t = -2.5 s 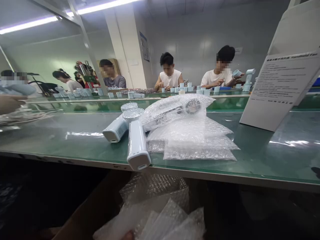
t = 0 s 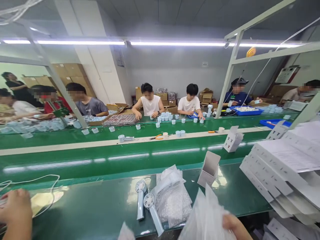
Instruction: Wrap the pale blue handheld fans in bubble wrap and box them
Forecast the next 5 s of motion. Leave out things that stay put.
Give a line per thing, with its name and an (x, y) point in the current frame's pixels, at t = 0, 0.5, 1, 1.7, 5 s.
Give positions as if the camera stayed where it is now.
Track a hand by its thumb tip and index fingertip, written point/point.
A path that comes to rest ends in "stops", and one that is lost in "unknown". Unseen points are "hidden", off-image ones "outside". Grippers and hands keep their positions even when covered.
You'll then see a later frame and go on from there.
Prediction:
stack of bubble wrap bags: (207, 217) (187, 164) (186, 161) (200, 155) (200, 155)
bubble-wrapped pale blue fan: (167, 182) (169, 173) (164, 169) (178, 162) (178, 162)
bubble wrap bag: (148, 210) (147, 189) (155, 182) (163, 176) hidden
right hand: (216, 221)/(206, 218) (195, 185)/(187, 176) (186, 177)/(192, 171) (188, 200)/(181, 192) unknown

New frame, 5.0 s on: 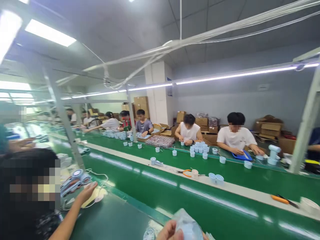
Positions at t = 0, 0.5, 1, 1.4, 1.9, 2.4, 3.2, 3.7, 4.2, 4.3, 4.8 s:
pale blue handheld fan: hidden hidden outside outside outside outside outside outside outside outside (224, 186)
bubble wrap bag: hidden hidden outside (186, 234) outside outside outside outside outside outside (222, 187)
small white cardboard box: outside outside outside outside outside outside outside outside outside outside (222, 191)

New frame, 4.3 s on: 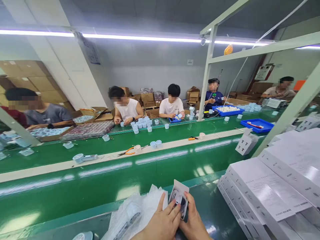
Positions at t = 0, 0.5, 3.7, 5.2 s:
pale blue handheld fan: (177, 200) (153, 153) (170, 149) hidden
pale blue handheld fan: (82, 237) outside (199, 207) outside
bubble wrap bag: (177, 200) (154, 153) hidden hidden
bubble wrap bag: hidden hidden (193, 187) (174, 212)
small white cardboard box: (179, 199) (154, 157) (193, 148) (193, 148)
left hand: outside/(184, 216) outside (190, 196)/(190, 192) outside/(181, 239)
right hand: (178, 219)/(184, 194) (154, 164)/(159, 149) (206, 219)/(195, 201) outside/(189, 228)

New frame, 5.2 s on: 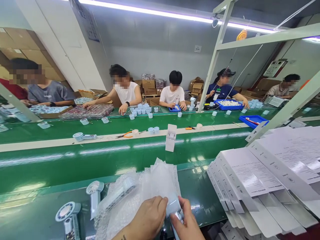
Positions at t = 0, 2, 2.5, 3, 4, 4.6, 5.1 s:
pale blue handheld fan: (175, 215) (184, 159) (184, 168) (176, 170) (148, 137) stops
pale blue handheld fan: (94, 197) (94, 197) (94, 197) (94, 197) (88, 193) (205, 192) hidden
bubble wrap bag: (164, 187) (187, 158) (189, 166) (178, 169) hidden hidden hidden
small white cardboard box: hidden (193, 178) (192, 175) (187, 160) (138, 136) (180, 132) (180, 132)
left hand: (160, 209)/(168, 206) (177, 154)/(174, 150) (179, 166)/(184, 164) (181, 191)/(183, 180) (89, 201)/(89, 206) (181, 200)/(181, 201) (178, 200)/(180, 205)
right hand: (171, 212)/(176, 200) (196, 182)/(191, 182) (180, 187)/(181, 179) (177, 179)/(182, 166) (147, 148)/(149, 144) (207, 185)/(199, 188) unknown

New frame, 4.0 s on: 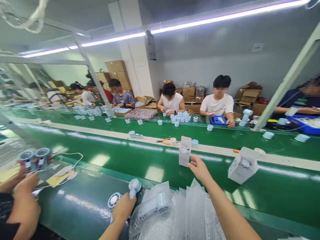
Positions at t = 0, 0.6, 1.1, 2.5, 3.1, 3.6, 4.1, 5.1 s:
pale blue handheld fan: (133, 191) outside hidden outside outside outside (239, 239) (265, 239)
bubble wrap bag: hidden (228, 239) outside outside outside outside (226, 225) (251, 227)
small white cardboard box: (185, 153) (286, 192) stops
small white cardboard box: hidden hidden hidden hidden hidden outside outside (231, 234)
left hand: (132, 197)/(131, 201) outside outside outside outside outside (220, 220)/(211, 207) (239, 214)/(233, 206)
right hand: (188, 165)/(189, 159) outside unknown

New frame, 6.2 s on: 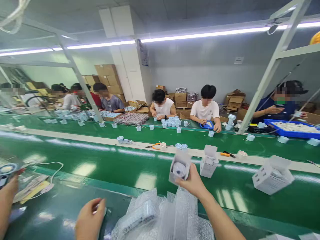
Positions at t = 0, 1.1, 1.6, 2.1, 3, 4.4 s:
pale blue handheld fan: (180, 170) (170, 170) stops
small white cardboard box: (179, 169) (170, 172) stops
left hand: (107, 200)/(104, 202) outside outside outside outside outside
right hand: (179, 181)/(182, 164) outside unknown

